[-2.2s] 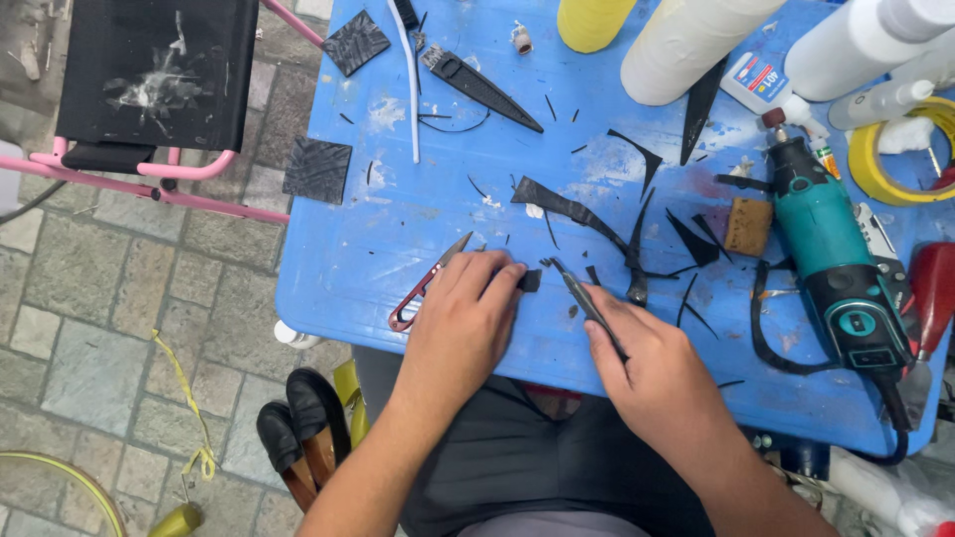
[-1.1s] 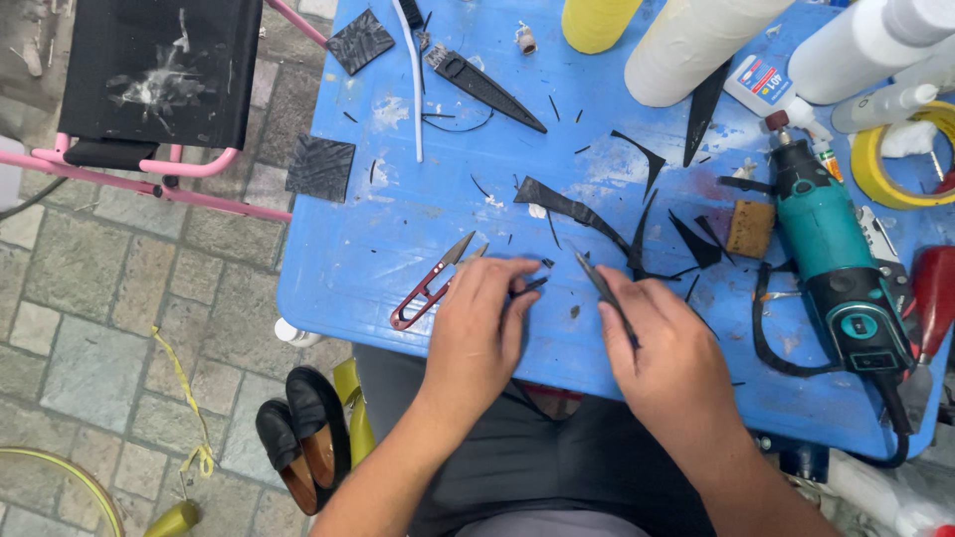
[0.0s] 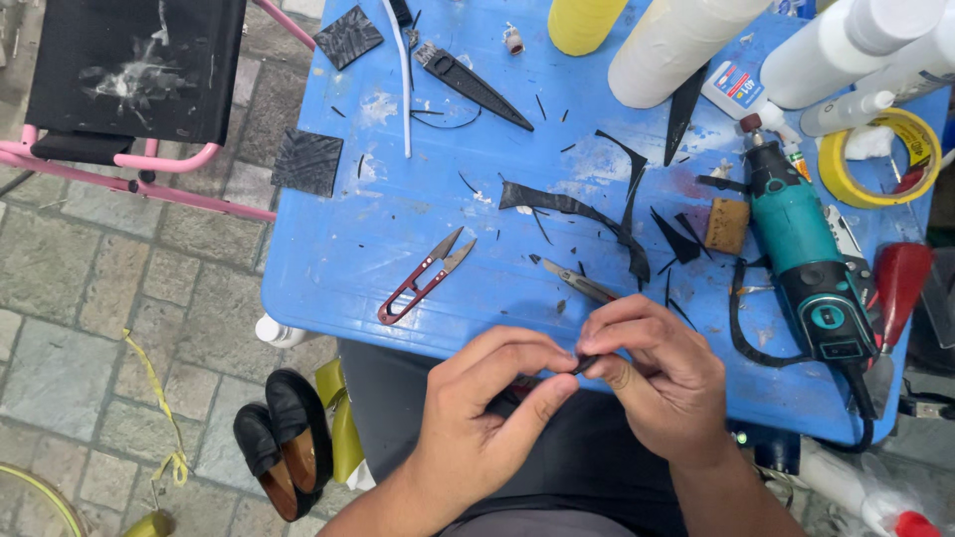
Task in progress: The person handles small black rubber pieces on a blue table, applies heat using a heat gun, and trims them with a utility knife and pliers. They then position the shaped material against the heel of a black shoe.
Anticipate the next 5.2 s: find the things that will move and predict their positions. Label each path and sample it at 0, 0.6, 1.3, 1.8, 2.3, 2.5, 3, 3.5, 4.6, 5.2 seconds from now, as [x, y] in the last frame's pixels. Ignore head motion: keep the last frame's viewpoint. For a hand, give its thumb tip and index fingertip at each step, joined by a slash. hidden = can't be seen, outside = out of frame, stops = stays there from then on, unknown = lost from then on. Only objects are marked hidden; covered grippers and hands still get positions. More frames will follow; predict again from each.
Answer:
small black rubber piece: [583, 362] [584, 386] [570, 380] [570, 375] [572, 374] [572, 373] [571, 372] [558, 358] [553, 376] [559, 375]
left hand: [564, 386]/[562, 367] [577, 408]/[572, 406] [571, 398]/[560, 400] [575, 398]/[564, 396] [578, 394]/[565, 396] [579, 396]/[565, 397] [570, 398]/[560, 390] [565, 379]/[563, 392] [554, 398]/[528, 414] [558, 399]/[539, 409]
right hand: [587, 360]/[590, 343] [592, 372]/[590, 358] [588, 390]/[577, 364] [592, 382]/[581, 352] [596, 378]/[582, 357] [595, 379]/[582, 359] [583, 391]/[590, 364] [578, 368]/[578, 355] [570, 411]/[578, 397] [571, 392]/[590, 412]

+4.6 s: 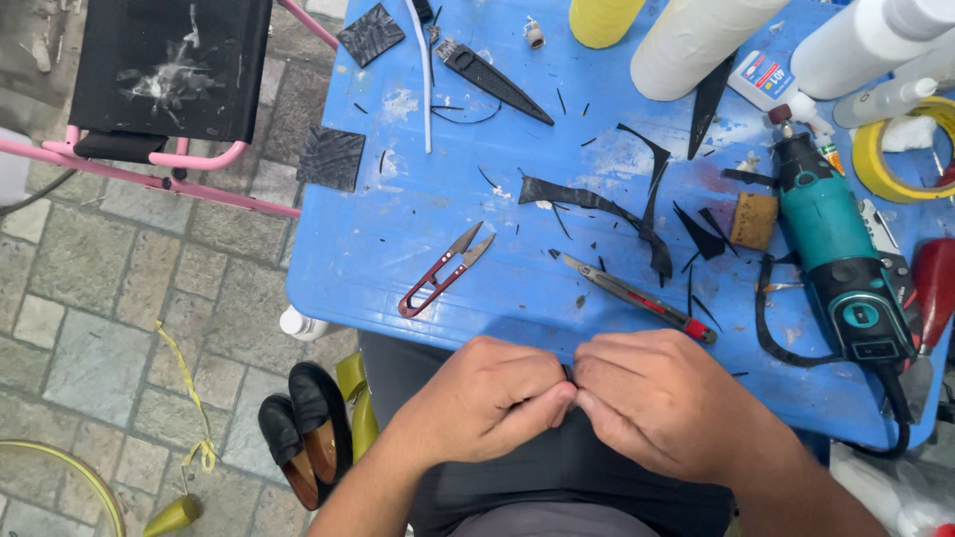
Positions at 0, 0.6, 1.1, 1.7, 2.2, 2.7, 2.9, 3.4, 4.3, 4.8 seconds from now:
small black rubber piece: [569, 373] [574, 372] [581, 367] [593, 379] [592, 364] [599, 382] [601, 382] [600, 367] [534, 291] [543, 257]
utility knife: [639, 297] [639, 297] [639, 297] [639, 297] [639, 297] [639, 297] [639, 297] [639, 297] [639, 297] [624, 282]
left hand: [569, 395]/[542, 410] [573, 396]/[553, 406] [574, 387]/[556, 405] [591, 399]/[564, 411] [595, 386]/[568, 405] [589, 403]/[570, 409] [589, 402]/[566, 408] [592, 381]/[581, 397] [533, 295]/[523, 295] [543, 261]/[535, 229]
right hand: [585, 408]/[594, 394] [587, 389]/[605, 410] [578, 409]/[592, 403] [611, 394]/[629, 418] [607, 400]/[612, 388] [613, 399]/[629, 419] [613, 396]/[623, 419] [618, 384]/[624, 398] [604, 316]/[612, 293] [612, 291]/[620, 267]

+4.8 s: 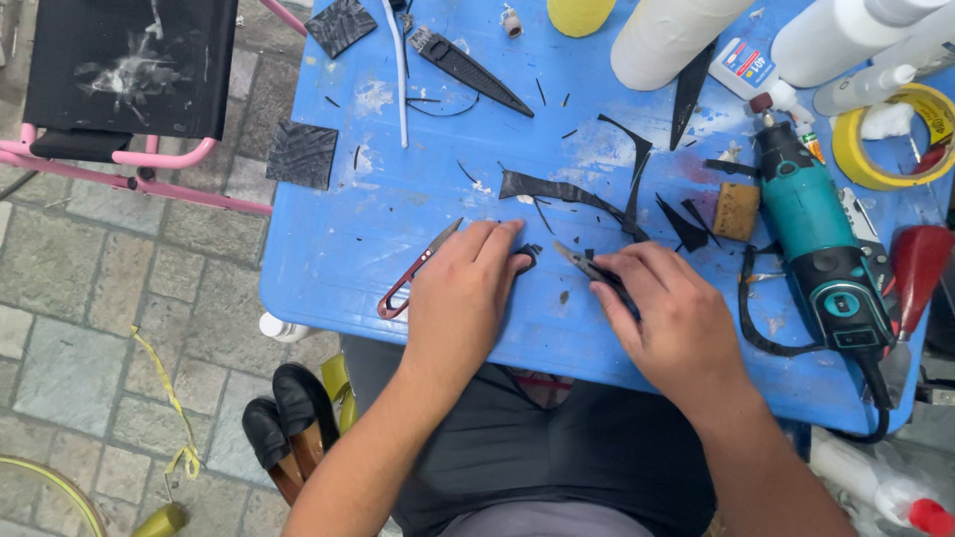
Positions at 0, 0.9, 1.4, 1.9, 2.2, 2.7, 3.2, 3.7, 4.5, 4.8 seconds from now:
small black rubber piece: [525, 255] [530, 252] [521, 241] [516, 237] [516, 236] [518, 236] [520, 238] [523, 241] [551, 286] [556, 309]
utility knife: [607, 279] [554, 269] [539, 259] [532, 253] [532, 255] [534, 257] [538, 263] [543, 270] [618, 252] [607, 277]
left hand: [525, 259]/[517, 227] [526, 273]/[520, 248] [521, 262]/[513, 242] [516, 256]/[511, 246] [515, 251]/[506, 257] [515, 248]/[504, 258] [514, 248]/[504, 258] [517, 250]/[506, 260] [549, 301]/[543, 274] [558, 322]/[552, 304]
right hand: [596, 288]/[603, 264] [555, 294]/[564, 256] [542, 289]/[550, 249] [563, 306]/[553, 248] [564, 311]/[554, 254] [568, 318]/[560, 258] [571, 324]/[561, 262] [577, 330]/[571, 269] [580, 284]/[577, 267] [584, 288]/[571, 298]

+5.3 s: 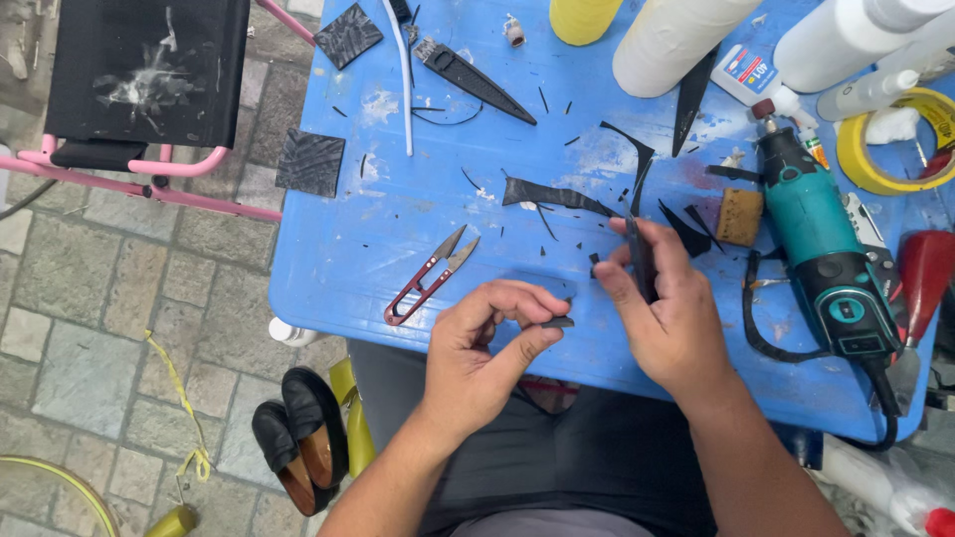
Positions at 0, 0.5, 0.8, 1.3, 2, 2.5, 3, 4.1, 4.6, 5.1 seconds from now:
small black rubber piece: [557, 322] [551, 293] [548, 292] [542, 290] [534, 293] [518, 270] [519, 256] stops
utility knife: [639, 257] [610, 301] [643, 312] [612, 255] [582, 296] [591, 283] [547, 276] [533, 268] [533, 271] [538, 279]
left hand: [555, 335]/[544, 318] [586, 298]/[599, 277] [556, 277]/[555, 260] [542, 301]/[540, 273] [535, 319]/[527, 294] [525, 289]/[510, 273] [518, 277]/[510, 258] [516, 269]/[506, 267] stops
right hand: [607, 270]/[621, 233] [628, 315]/[606, 303] [605, 320]/[611, 294] [592, 257]/[606, 247] [568, 306]/[579, 290] [580, 296]/[585, 262] [547, 300]/[564, 296] [549, 311]/[555, 274] [549, 313]/[557, 277] [548, 317]/[562, 288]

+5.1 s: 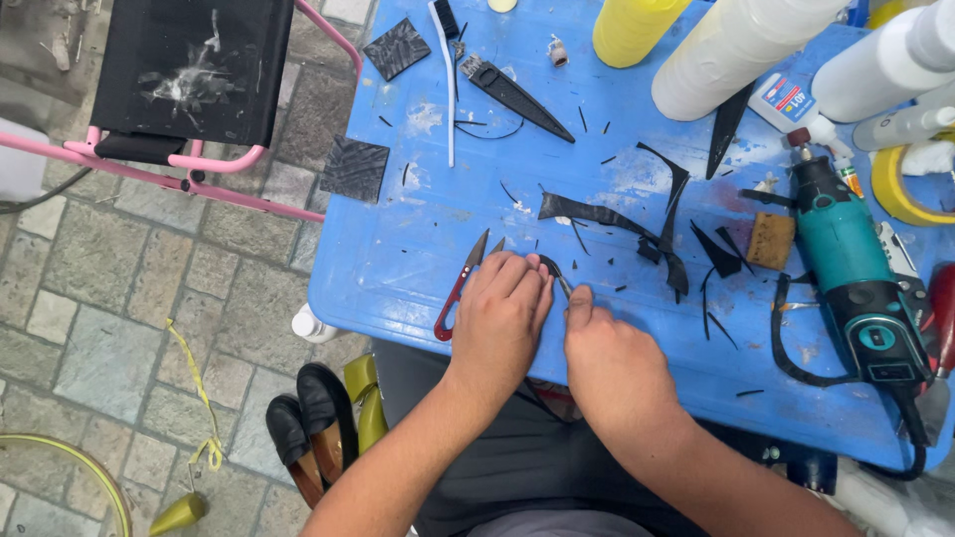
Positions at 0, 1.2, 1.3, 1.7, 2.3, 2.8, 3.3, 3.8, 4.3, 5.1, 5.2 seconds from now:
small black rubber piece: [549, 267] [543, 279] [567, 309] [603, 365] [612, 372] [617, 384] [615, 395] [616, 399] [618, 378] [617, 386] [607, 373]
utility knife: [567, 288] [617, 338] [636, 331] [685, 356] [690, 370] [688, 372] [688, 379] [683, 381] [677, 361] [699, 378] [680, 364]
left hand: [550, 278]/[539, 277] [542, 290]/[534, 282] [558, 320]/[542, 302] [581, 373]/[572, 359] [590, 388]/[589, 372] [603, 402]/[602, 382] [603, 409]/[603, 393] [610, 404]/[594, 375] [610, 383]/[585, 381] [609, 394]/[606, 374] [596, 380]/[596, 363]
right hand: [576, 326]/[590, 299] [590, 348]/[601, 326] [597, 348]/[599, 319] [625, 366]/[632, 352] [620, 382]/[633, 364] [624, 383]/[632, 368] [625, 389]/[615, 369] [636, 404]/[611, 371] [642, 376]/[607, 358] [629, 376]/[624, 370] [624, 365]/[619, 356]

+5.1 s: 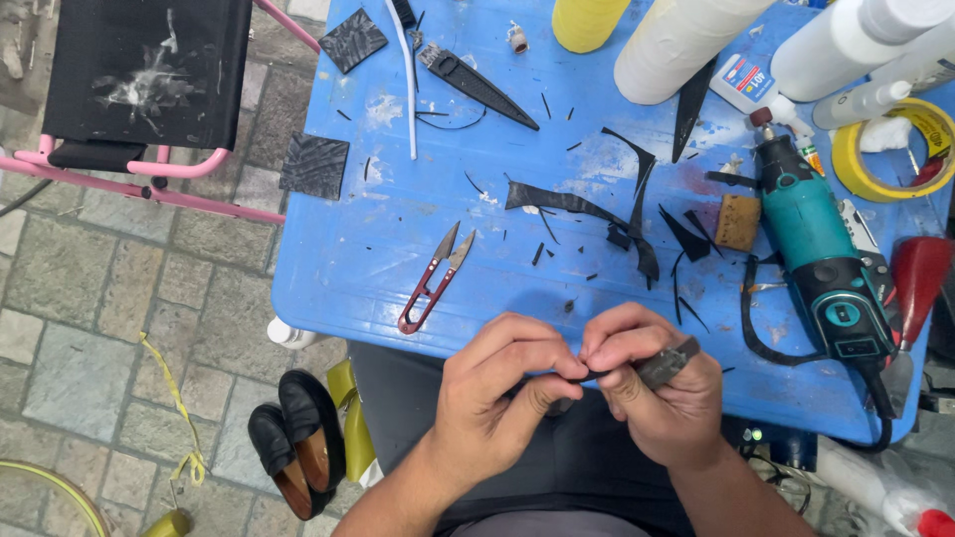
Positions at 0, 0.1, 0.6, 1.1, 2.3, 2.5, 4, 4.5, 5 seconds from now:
small black rubber piece: [588, 376] [579, 363] hidden hidden [504, 440] hidden [616, 412] [601, 408] [604, 416]
utility knife: [666, 364] [647, 351] [574, 274] [603, 271] [591, 266] [588, 265] [588, 265] hidden hidden
black loafer: [312, 428] [312, 428] [312, 428] [288, 439] [619, 405] [672, 423] [636, 388] [658, 308] [650, 274]
left hand: [580, 383]/[575, 363] [567, 370]/[567, 353] [195, 436]/[218, 430] [329, 434]/[309, 430] [531, 472]/[520, 436] [650, 508]/[633, 463] [606, 414]/[605, 389] [606, 501]/[591, 400] [600, 453]/[602, 392]
right hand: [601, 365]/[597, 360] [596, 355]/[591, 346] [569, 288]/[588, 257] [632, 297]/[633, 270] [639, 467]/[675, 368] [651, 479]/[710, 405] [634, 419]/[669, 346] [674, 394]/[736, 286] [632, 434]/[617, 391]

